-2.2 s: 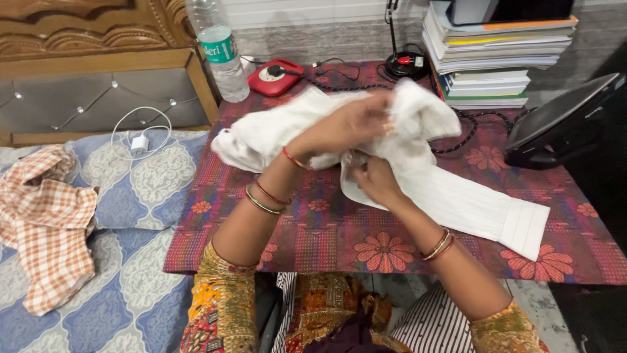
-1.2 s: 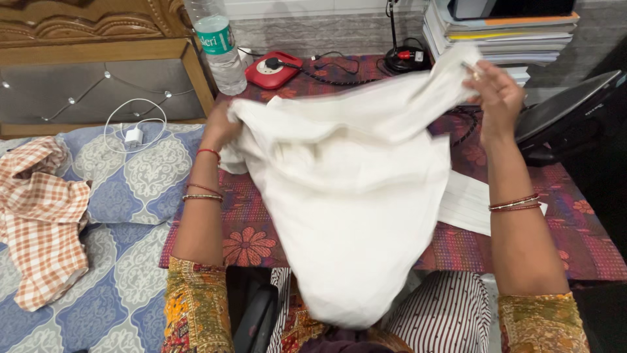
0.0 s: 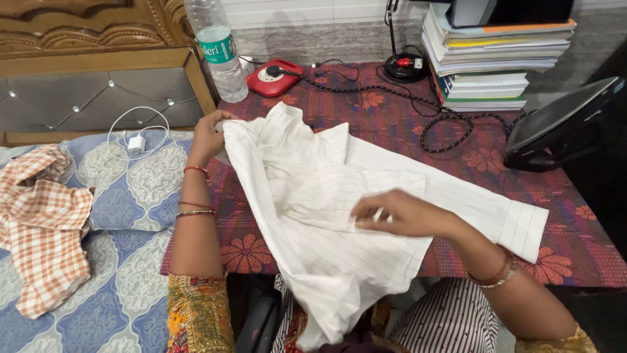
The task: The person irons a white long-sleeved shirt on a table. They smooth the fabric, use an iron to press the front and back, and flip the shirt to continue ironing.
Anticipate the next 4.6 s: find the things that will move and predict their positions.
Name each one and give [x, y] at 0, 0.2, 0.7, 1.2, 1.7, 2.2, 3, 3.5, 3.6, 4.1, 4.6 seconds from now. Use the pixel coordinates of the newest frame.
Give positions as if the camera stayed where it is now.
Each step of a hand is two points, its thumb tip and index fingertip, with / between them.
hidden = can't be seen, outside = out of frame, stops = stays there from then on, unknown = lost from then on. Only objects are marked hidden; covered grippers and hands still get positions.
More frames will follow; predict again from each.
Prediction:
white striped long-sleeved shirt: [328, 206] [327, 199] [329, 198] [370, 64] [350, 115] [382, 137] [318, 130] [366, 149] [364, 156] [359, 177] [349, 160]
left hand: [233, 129]/[234, 123] [220, 130]/[225, 119] [186, 129]/[187, 121] [163, 25]/[165, 13] [212, 116]/[212, 117] [288, 83]/[323, 87] [212, 186]/[218, 174] [254, 111]/[254, 128] [260, 102]/[266, 118] [304, 100]/[300, 105] outside
right hand: [363, 238]/[353, 224] [379, 222]/[384, 188] [446, 158]/[441, 158] outside/[482, 5] [490, 129]/[492, 127] [336, 219]/[355, 183] [366, 123]/[353, 127] [381, 216]/[383, 206] [386, 234]/[390, 228] [384, 91]/[403, 84] [386, 75]/[396, 71]

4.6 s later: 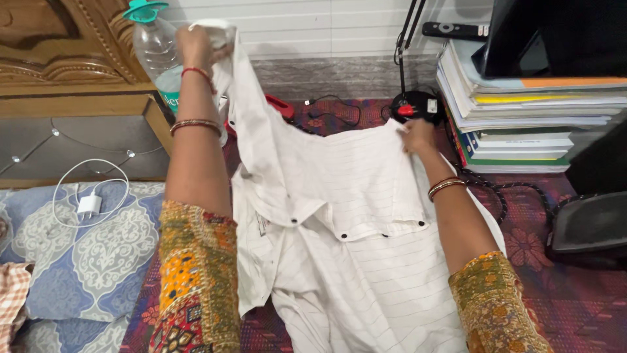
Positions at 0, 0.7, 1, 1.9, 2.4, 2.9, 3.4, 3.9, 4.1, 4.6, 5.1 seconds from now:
white striped long-sleeved shirt: [353, 235] [363, 238] [363, 241] [355, 248] [355, 240] [351, 238] [338, 237] [339, 241] [343, 241] [345, 235] [341, 232]
black braided iron cord: [500, 191] [500, 191] [500, 191] [500, 191] [500, 191] [527, 172] [504, 197] [518, 202] stops
left hand: [209, 26]/[213, 25] [347, 202]/[342, 185] [298, 256]/[272, 271] [199, 342]/[192, 337] [226, 236]/[224, 239] [213, 237]/[212, 232] [189, 245]/[174, 234] [155, 235]/[138, 223] [203, 228]/[191, 204] [236, 215]/[222, 177] [213, 187]/[212, 179]
right hand: [397, 129]/[408, 124] [466, 215]/[470, 207] [482, 250]/[497, 251] outside [504, 257]/[504, 239] [580, 141]/[582, 145] [493, 206]/[502, 204] [459, 228]/[465, 219] [458, 226]/[470, 221] [455, 205]/[473, 204] [469, 210]/[476, 206]

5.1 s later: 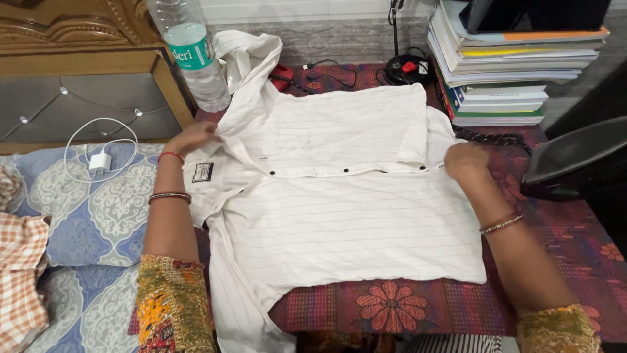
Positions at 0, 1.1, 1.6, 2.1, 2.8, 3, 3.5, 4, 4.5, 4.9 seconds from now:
white striped long-sleeved shirt: [338, 176] [332, 171] [334, 167] [342, 175] [351, 185] [350, 186] [348, 172] stops
left hand: [220, 137]/[218, 132] [251, 93]/[234, 87] [322, 144]/[316, 124] [353, 198]/[347, 170] [308, 272]/[316, 244] [266, 296]/[272, 271] [219, 209]/[223, 213] [218, 201]/[229, 190] [205, 175]/[223, 173] [203, 183]/[207, 181]
right hand: [452, 154]/[458, 151] [406, 85]/[413, 82] [358, 147]/[352, 131] [384, 189]/[383, 170] [461, 275]/[448, 261] [489, 285]/[477, 274] [482, 201]/[491, 204] [480, 205]/[498, 204] [487, 204]/[492, 205] [486, 202]/[489, 204]

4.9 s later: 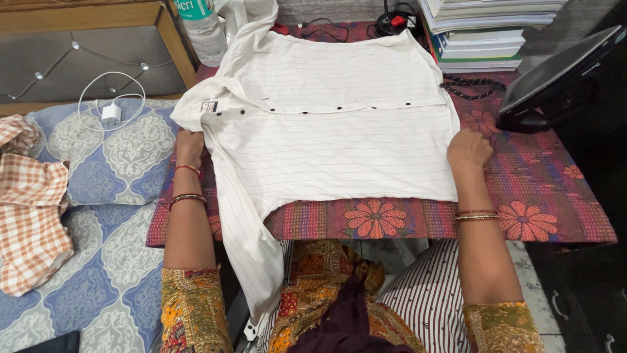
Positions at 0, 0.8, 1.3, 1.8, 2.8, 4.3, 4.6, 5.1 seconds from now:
white striped long-sleeved shirt: [333, 116] [335, 118] [339, 113] [340, 116] [327, 117] [335, 112] [323, 113] [319, 119]
left hand: [203, 127]/[206, 127] [200, 138]/[197, 141] [214, 157]/[215, 171] [234, 141]/[219, 157] [438, 110]/[452, 109] [419, 83]/[428, 81] [416, 67]/[424, 58] [418, 56]/[425, 51]
right hand: [461, 138]/[465, 141] [470, 145]/[478, 142] [452, 181]/[459, 164] [471, 158]/[483, 150] [453, 132]/[461, 133] [440, 118]/[441, 111] [419, 94]/[434, 83] [418, 98]/[432, 82]

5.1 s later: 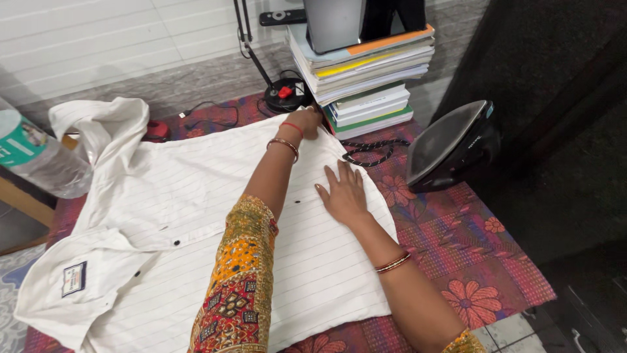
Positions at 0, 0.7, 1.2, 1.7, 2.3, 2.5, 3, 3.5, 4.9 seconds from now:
white striped long-sleeved shirt: [220, 230] [219, 230] [234, 221] [238, 232] [226, 239] [231, 237] [232, 234] [221, 250] [229, 252]
left hand: [311, 133]/[317, 125] [303, 106]/[305, 97] [262, 202]/[253, 174] [209, 334]/[205, 279] [156, 331]/[143, 320] [70, 348]/outside outside/[39, 351] outside outside/[255, 352]
right hand: [318, 187]/[328, 166] [317, 187]/[328, 164] [307, 192]/[315, 167] [256, 305]/[247, 263] outside/[204, 322] [224, 293]/[222, 271] outside/[167, 317] outside [421, 300]/[411, 293]

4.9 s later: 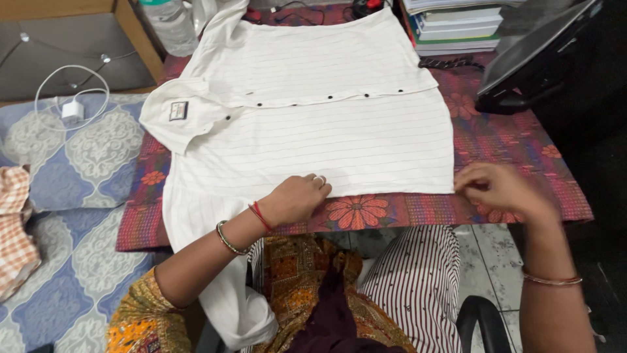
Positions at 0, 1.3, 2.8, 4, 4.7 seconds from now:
black clothes iron: [539, 64] [369, 143] [421, 108] [250, 116] [279, 139]
black braided iron cord: [451, 64] [428, 85] [455, 67] [388, 82] [394, 79]
left hand: [318, 202]/[321, 190] [293, 144]/[287, 154] [223, 119]/[233, 116] [208, 108]/[198, 114] [199, 99]/[191, 113]
right hand: [469, 190]/[461, 184] [348, 139]/[380, 128] [406, 107]/[440, 85] [232, 126]/[261, 101] [295, 154]/[284, 127]

